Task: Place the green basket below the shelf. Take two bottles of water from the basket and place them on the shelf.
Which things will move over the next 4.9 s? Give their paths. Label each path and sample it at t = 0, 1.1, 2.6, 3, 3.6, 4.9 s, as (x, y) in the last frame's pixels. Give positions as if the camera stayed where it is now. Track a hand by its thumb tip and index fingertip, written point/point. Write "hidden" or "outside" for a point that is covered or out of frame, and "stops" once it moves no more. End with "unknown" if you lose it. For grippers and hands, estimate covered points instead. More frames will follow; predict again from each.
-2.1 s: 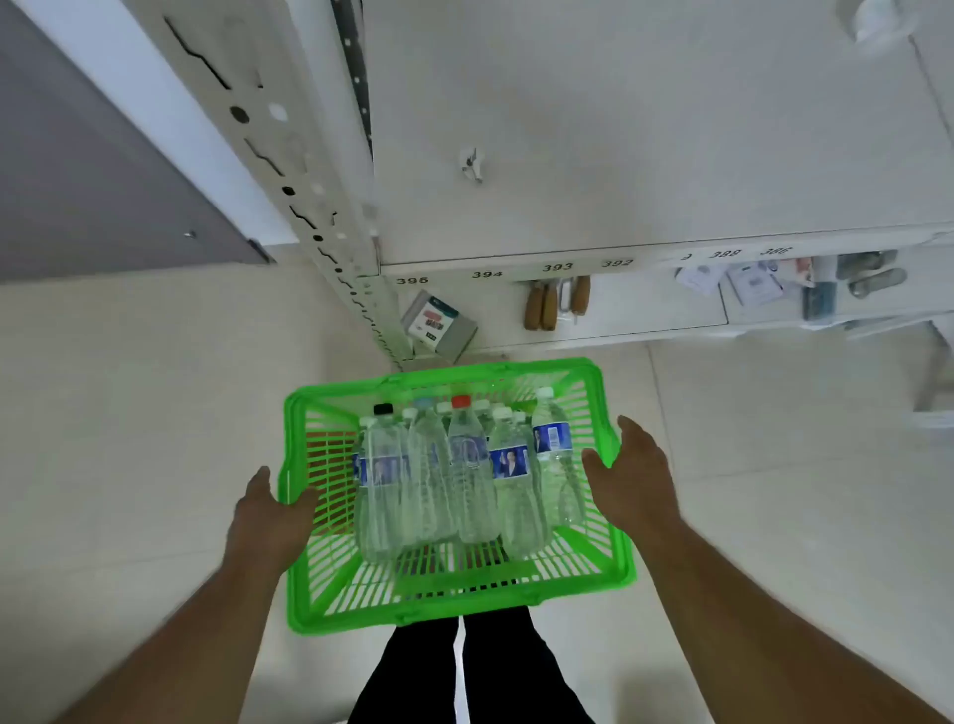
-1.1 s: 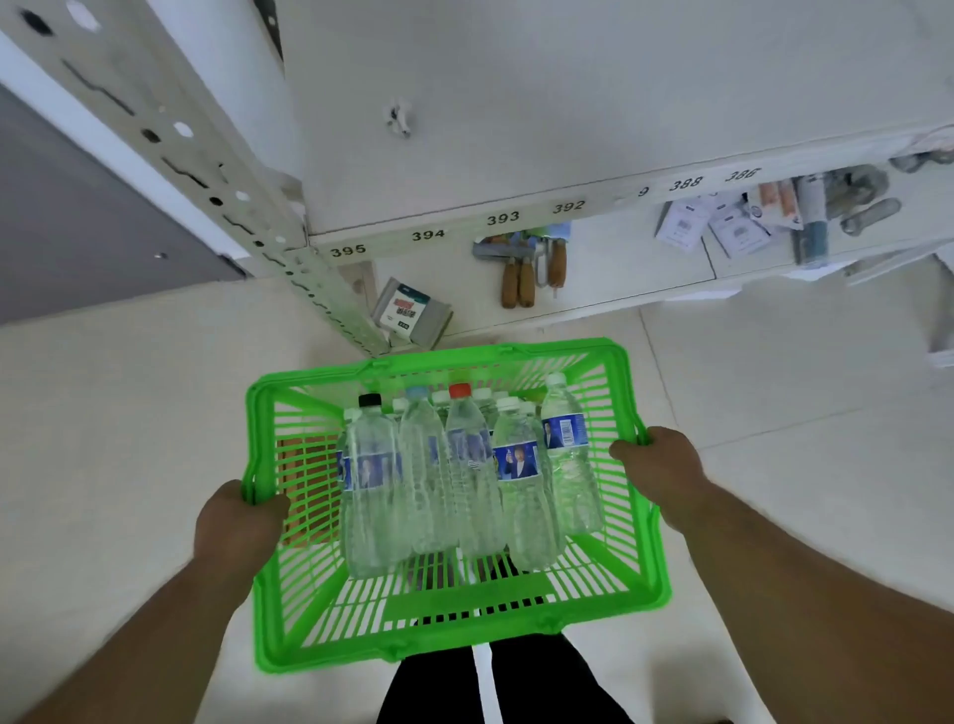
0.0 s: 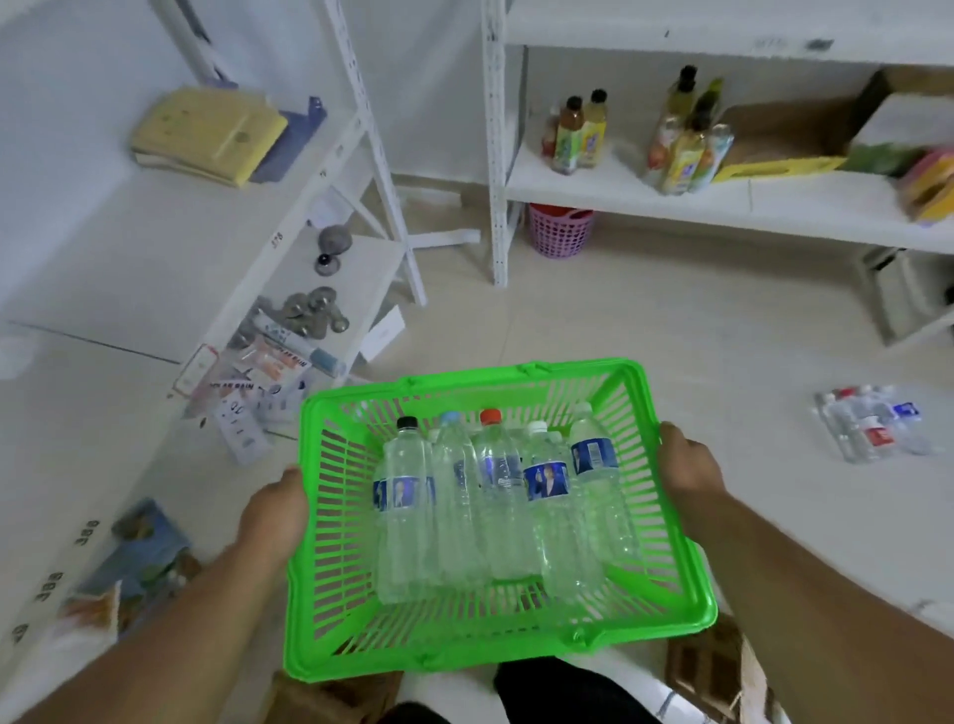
green plastic basket: (492, 518) (585, 244) (559, 304) (561, 284) stops
black-capped water bottle: (407, 508) (407, 508) (407, 508) (407, 508) (525, 298) (530, 116)
blue-capped water bottle: (456, 500) (456, 500) (456, 500) (456, 500) (543, 303) (579, 75)
left hand: (296, 472)/(304, 496) (476, 196)/(476, 220) (494, 272)/(490, 287) (531, 286)/(518, 286) (535, 298)/(514, 303) (538, 132)/(527, 121)
right hand: (667, 424)/(650, 457) (719, 226)/(701, 258) unknown

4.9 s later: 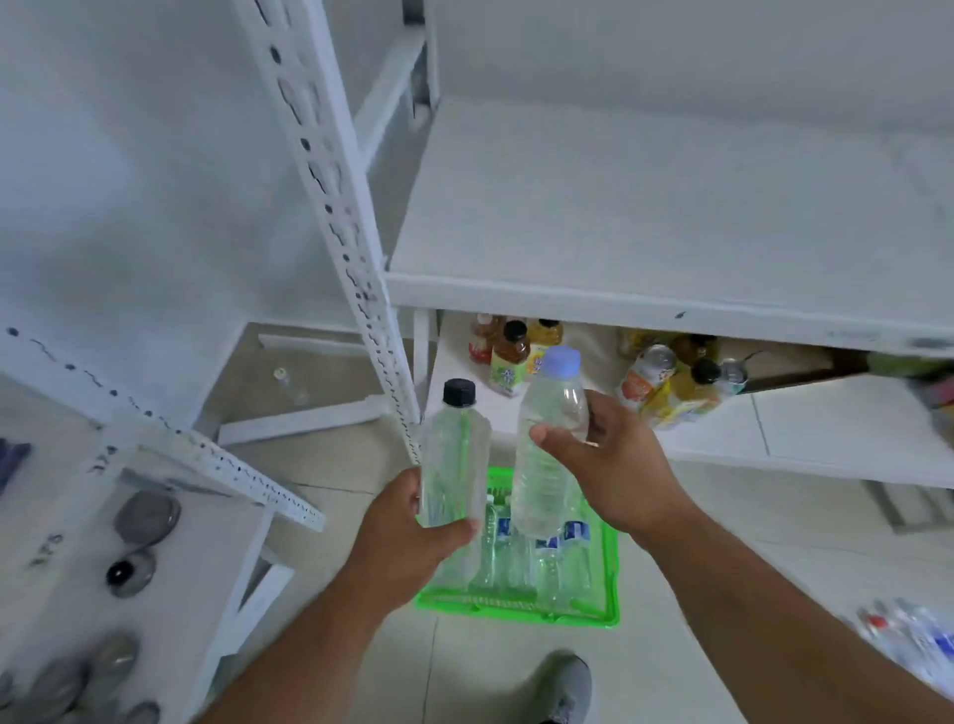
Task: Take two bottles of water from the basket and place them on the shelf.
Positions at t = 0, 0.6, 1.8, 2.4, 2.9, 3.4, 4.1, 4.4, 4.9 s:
black-capped water bottle: (455, 481) (488, 418) (509, 159) (496, 108) (489, 65) (488, 58) (483, 65) stops
blue-capped water bottle: (549, 443) (718, 380) (640, 104) (607, 72) (568, 64) (556, 65) (546, 62) stops
left hand: (474, 529)/(450, 488) (545, 575)/(480, 433) (550, 190)/(502, 133) (525, 124)/(485, 82) (520, 83)/(494, 53) (509, 73)/(475, 46) (511, 95)/(480, 74) (532, 120)/(508, 68) (555, 185)/(530, 119)
right hand: (539, 432)/(545, 418) (901, 321)/(886, 343) outside/(687, 0) outside outside (553, 1)/(570, 8) (570, 45)/(606, 46) (565, 93)/(587, 78) (587, 197)/(613, 145)

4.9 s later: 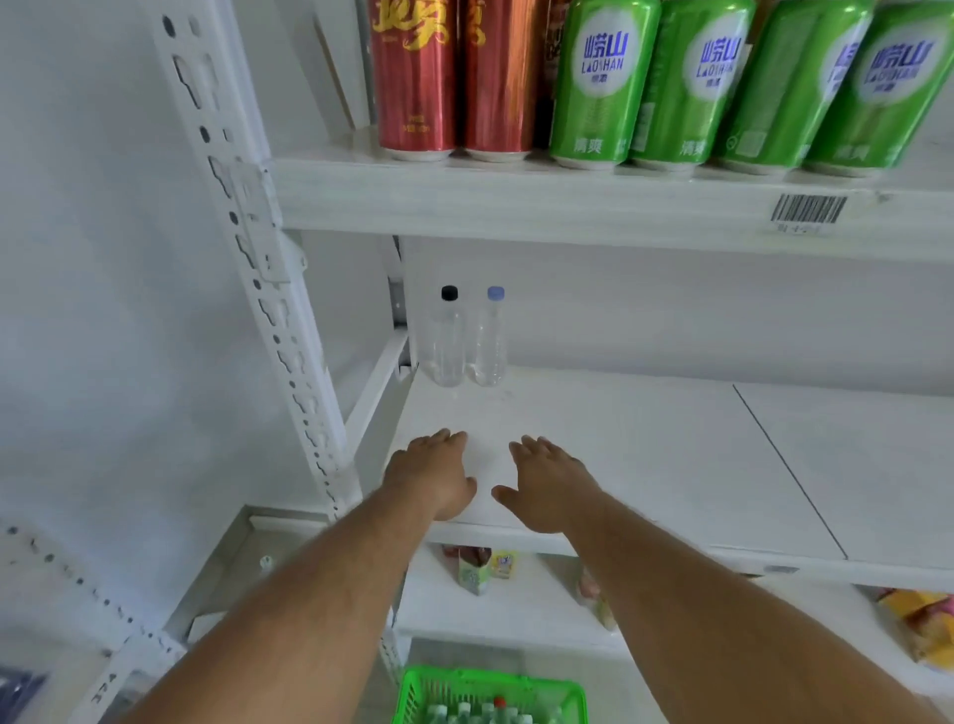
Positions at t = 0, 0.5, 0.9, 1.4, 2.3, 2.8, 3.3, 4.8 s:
red-capped water bottle: (499, 712) (499, 712) (499, 712) (499, 712) outside outside (450, 700) (452, 439)
white-capped water bottle with blue label: hidden outside outside outside outside outside (512, 683) (529, 415)
left hand: (473, 474)/(460, 424) (531, 693)/(511, 620) outside outside outside outside outside/(446, 710) (467, 478)/(445, 444)
right hand: (493, 482)/(516, 437) (556, 689)/(571, 631) outside outside outside outside (502, 655)/(513, 647) (517, 392)/(530, 380)

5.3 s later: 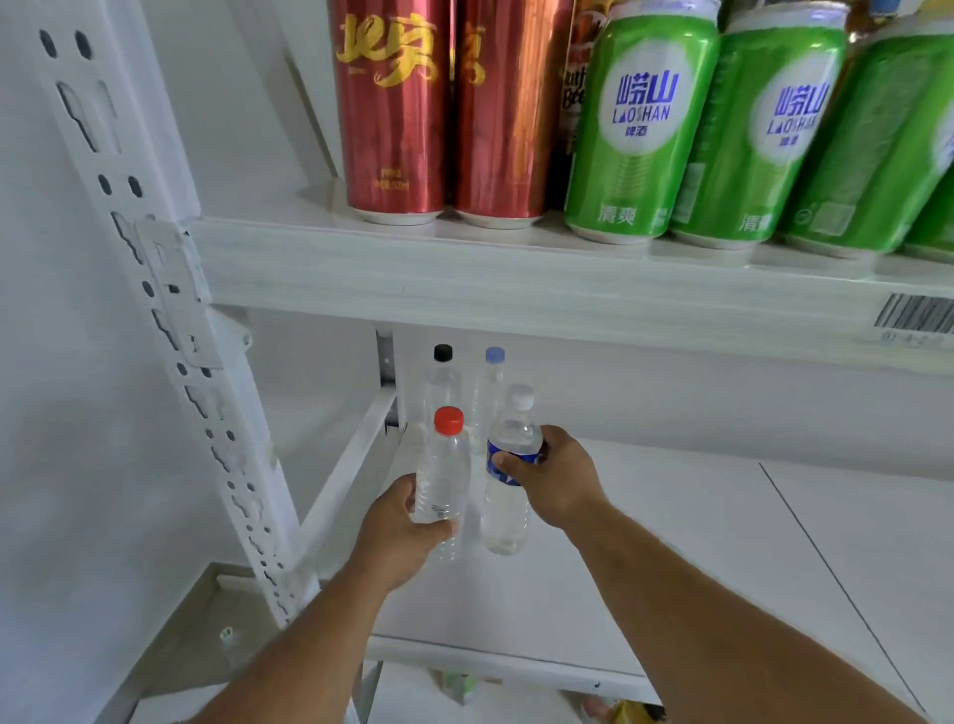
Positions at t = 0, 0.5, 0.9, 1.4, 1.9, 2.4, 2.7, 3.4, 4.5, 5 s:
red-capped water bottle: (443, 482) (444, 434) (437, 419) stops
white-capped water bottle with blue label: (511, 470) (492, 437) (488, 424) stops
left hand: (463, 520)/(441, 487) (456, 469)/(442, 443) (448, 450)/(440, 427) (449, 457)/(431, 421) (447, 516)/(422, 467) (447, 596)/(442, 532) (461, 692)/(458, 611) outside outside outside
right hand: (499, 456)/(514, 440) (479, 429)/(497, 418) (476, 412)/(494, 401) (469, 423)/(493, 414) (493, 459)/(531, 442) (479, 587)/(515, 539) (484, 690)/(519, 613) outside outside unknown

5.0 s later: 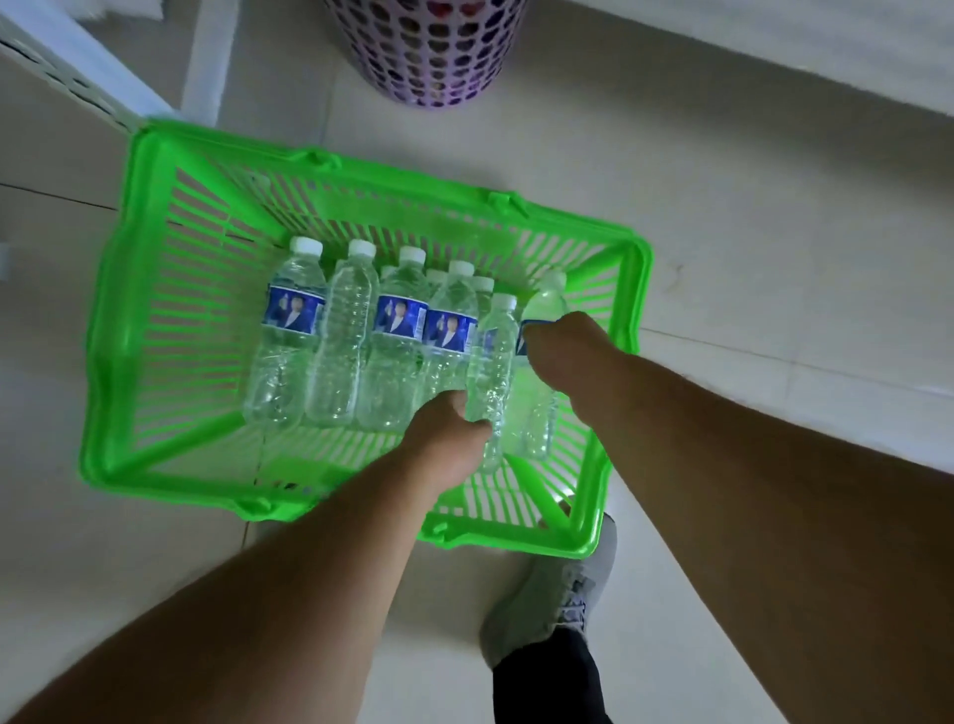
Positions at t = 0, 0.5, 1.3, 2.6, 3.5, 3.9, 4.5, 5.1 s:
white-capped clear water bottle: (490, 382) (487, 380) (448, 424) hidden hidden hidden hidden hidden
white-capped water bottle with blue label: (538, 363) (532, 367) (500, 358) hidden hidden hidden hidden hidden
left hand: (485, 418)/(460, 386) (499, 414)/(465, 384) (471, 470)/(445, 442) unknown

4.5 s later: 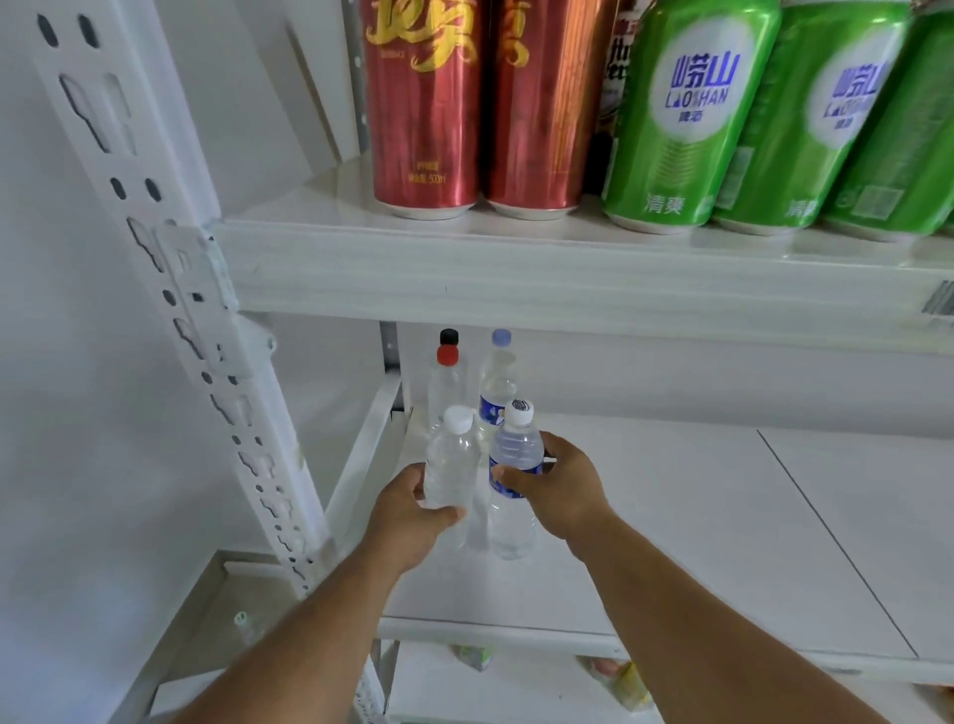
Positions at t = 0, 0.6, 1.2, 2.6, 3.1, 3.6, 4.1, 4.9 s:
white-capped clear water bottle: (450, 478) (448, 438) (448, 433) (452, 450) (452, 450) (452, 450) hidden hidden
white-capped water bottle with blue label: (514, 479) (495, 443) (495, 434) (498, 452) (498, 452) (498, 452) hidden hidden
left hand: (463, 508)/(444, 472) (459, 469)/(443, 441) (458, 461)/(440, 433) outside/(486, 698) outside outside outside outside
right hand: (501, 479)/(505, 456) (484, 446)/(492, 434) (482, 439)/(495, 425) outside/(558, 696) outside outside outside outside

